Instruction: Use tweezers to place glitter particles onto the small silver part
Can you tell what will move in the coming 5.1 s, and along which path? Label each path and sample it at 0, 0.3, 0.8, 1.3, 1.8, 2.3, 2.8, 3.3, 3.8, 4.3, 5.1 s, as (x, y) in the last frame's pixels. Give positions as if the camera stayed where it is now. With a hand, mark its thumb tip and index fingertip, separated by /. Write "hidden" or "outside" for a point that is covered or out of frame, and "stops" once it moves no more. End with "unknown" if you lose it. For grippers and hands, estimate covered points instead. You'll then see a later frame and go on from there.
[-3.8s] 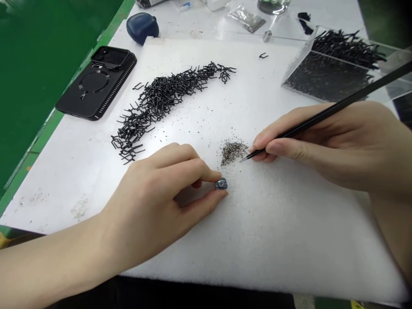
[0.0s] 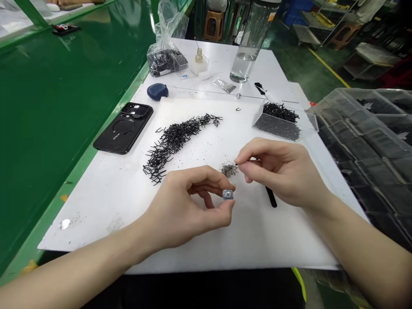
small silver part: (227, 194) (225, 184) (222, 176) (223, 176) (223, 176) (224, 180) (223, 179) (222, 178) (223, 177) (223, 177) hidden
small black forked piece: (236, 164) (234, 173) (237, 174) (235, 174) (235, 176) (238, 181) (236, 181) (237, 180) (238, 178) (239, 178) (248, 164)
left hand: (228, 205)/(232, 195) (233, 194)/(236, 178) (230, 188)/(226, 174) (226, 186)/(226, 169) (226, 186)/(227, 170) (227, 188)/(225, 174) (227, 188)/(225, 176) (226, 187)/(224, 174) (226, 186)/(224, 173) (228, 187)/(223, 175) (234, 197)/(237, 190)
right hand: (238, 169)/(237, 167) (243, 178)/(240, 172) (241, 177)/(238, 172) (239, 178)/(238, 148) (240, 177)/(238, 161) (241, 183)/(240, 178) (239, 185)/(238, 178) (237, 184)/(239, 177) (238, 183)/(242, 177) (238, 185)/(244, 175) (242, 171)/(256, 152)

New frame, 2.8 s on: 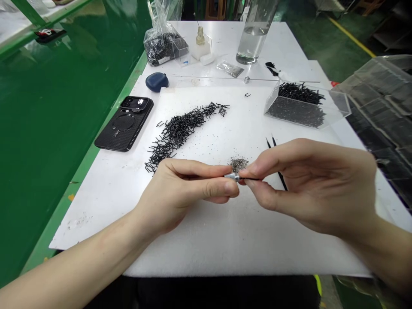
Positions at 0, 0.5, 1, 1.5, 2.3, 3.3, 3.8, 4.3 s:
small silver part: (232, 177) (232, 176) (232, 174) (233, 174) hidden hidden (243, 209) (243, 209)
small black forked piece: (249, 179) (250, 177) (251, 175) (253, 175) (265, 157) (262, 156) (264, 158) (261, 153)
left hand: (238, 187)/(235, 172) (237, 185)/(234, 171) (236, 184)/(233, 169) (239, 186)/(233, 171) (247, 197)/(251, 189) (248, 215)/(269, 161) (241, 205)/(273, 168) (234, 192)/(266, 160)
right hand: (252, 182)/(252, 175) (250, 181)/(254, 175) (251, 180)/(258, 174) (251, 182)/(262, 173) (256, 165)/(276, 143) (256, 164)/(276, 142) (256, 166)/(278, 144) (259, 166)/(278, 145)

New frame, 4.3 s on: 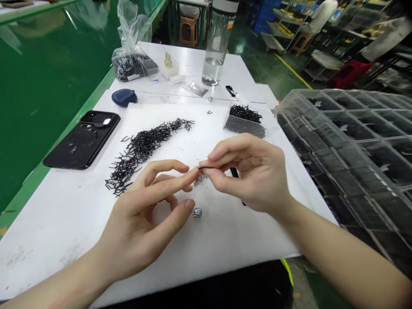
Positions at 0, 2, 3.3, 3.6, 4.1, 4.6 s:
black tweezers: (234, 173) (253, 136) (241, 155) stops
left hand: (189, 202)/(206, 173) (196, 208)/(204, 203) stops
right hand: (207, 178)/(212, 161) (241, 131)/(226, 149) (217, 174)/(220, 169) stops

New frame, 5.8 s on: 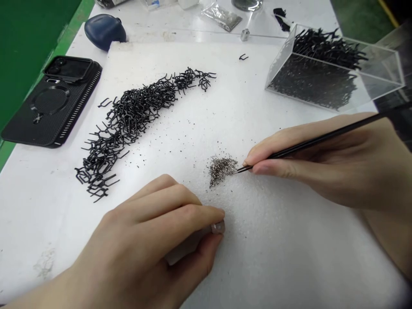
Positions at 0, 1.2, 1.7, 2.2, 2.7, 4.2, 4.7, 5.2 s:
black tweezers: (323, 138) (331, 133) (323, 135) (319, 144) (317, 152) (300, 187) (298, 191) (296, 191)
small silver part: (218, 227) (218, 228) (217, 227) (218, 228) (216, 217) stops
left hand: (211, 226)/(228, 224) (208, 229)/(228, 228) (210, 228)/(230, 229) (209, 226)/(228, 226) (210, 220)/(223, 215) (212, 225)/(221, 217) (213, 224)/(223, 216) (214, 222)/(224, 213)
right hand: (249, 170)/(252, 167) (250, 172)/(252, 167) (250, 169)/(253, 162) (245, 172)/(248, 165) (247, 176)/(255, 175) (248, 219)/(239, 218) (247, 217)/(239, 218) (244, 216)/(237, 216)

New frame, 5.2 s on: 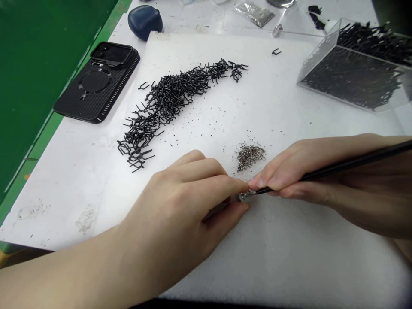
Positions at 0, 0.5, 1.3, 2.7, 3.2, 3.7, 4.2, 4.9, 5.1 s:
black tweezers: (340, 167) (339, 170) hidden (368, 150) (359, 160) (354, 162) (351, 164) (330, 175) (341, 197)
left hand: (242, 199)/(253, 192) (240, 203)/(251, 196) (238, 198)/(251, 195) (241, 202)/(251, 196) (243, 200)/(252, 194) (244, 201)/(255, 194) (242, 198)/(251, 192) (233, 203)/(251, 201) (234, 207)/(248, 200)
right hand: (274, 195)/(272, 191) (279, 197)/(271, 192) (290, 156)/(296, 148) (279, 193)/(280, 188) (273, 195)/(275, 188) (276, 197)/(276, 192) (276, 199)/(276, 193) (326, 145)/(305, 143) (330, 137)/(300, 126)

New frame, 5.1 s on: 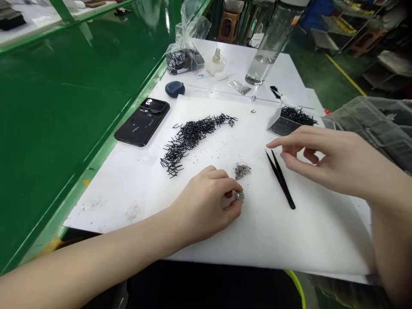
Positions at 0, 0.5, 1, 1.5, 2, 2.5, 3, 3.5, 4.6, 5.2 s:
small silver part: (239, 195) (239, 196) (241, 198) (245, 183) (240, 174) (242, 169) (244, 168) (244, 169) (245, 173) (245, 175)
small black forked piece: hidden (201, 135) (244, 122) (258, 163) (256, 165) (259, 161) (257, 164) (253, 169) (256, 174) (257, 178)
left hand: (236, 199)/(244, 195) (238, 200)/(242, 195) (241, 205)/(246, 199) (246, 193)/(254, 181) (252, 164)/(248, 154) (247, 178)/(247, 162) (247, 174)/(247, 163) (249, 175)/(247, 163) (250, 178)/(249, 167) (251, 178)/(251, 170)
right hand: (281, 159)/(267, 153) (205, 138)/(204, 142) (240, 130)/(251, 128) (256, 167)/(256, 157) (255, 171)/(260, 160) (261, 168)/(266, 156) (257, 174)/(268, 153) (255, 179)/(264, 163) (253, 181)/(278, 164) (255, 182)/(270, 174)

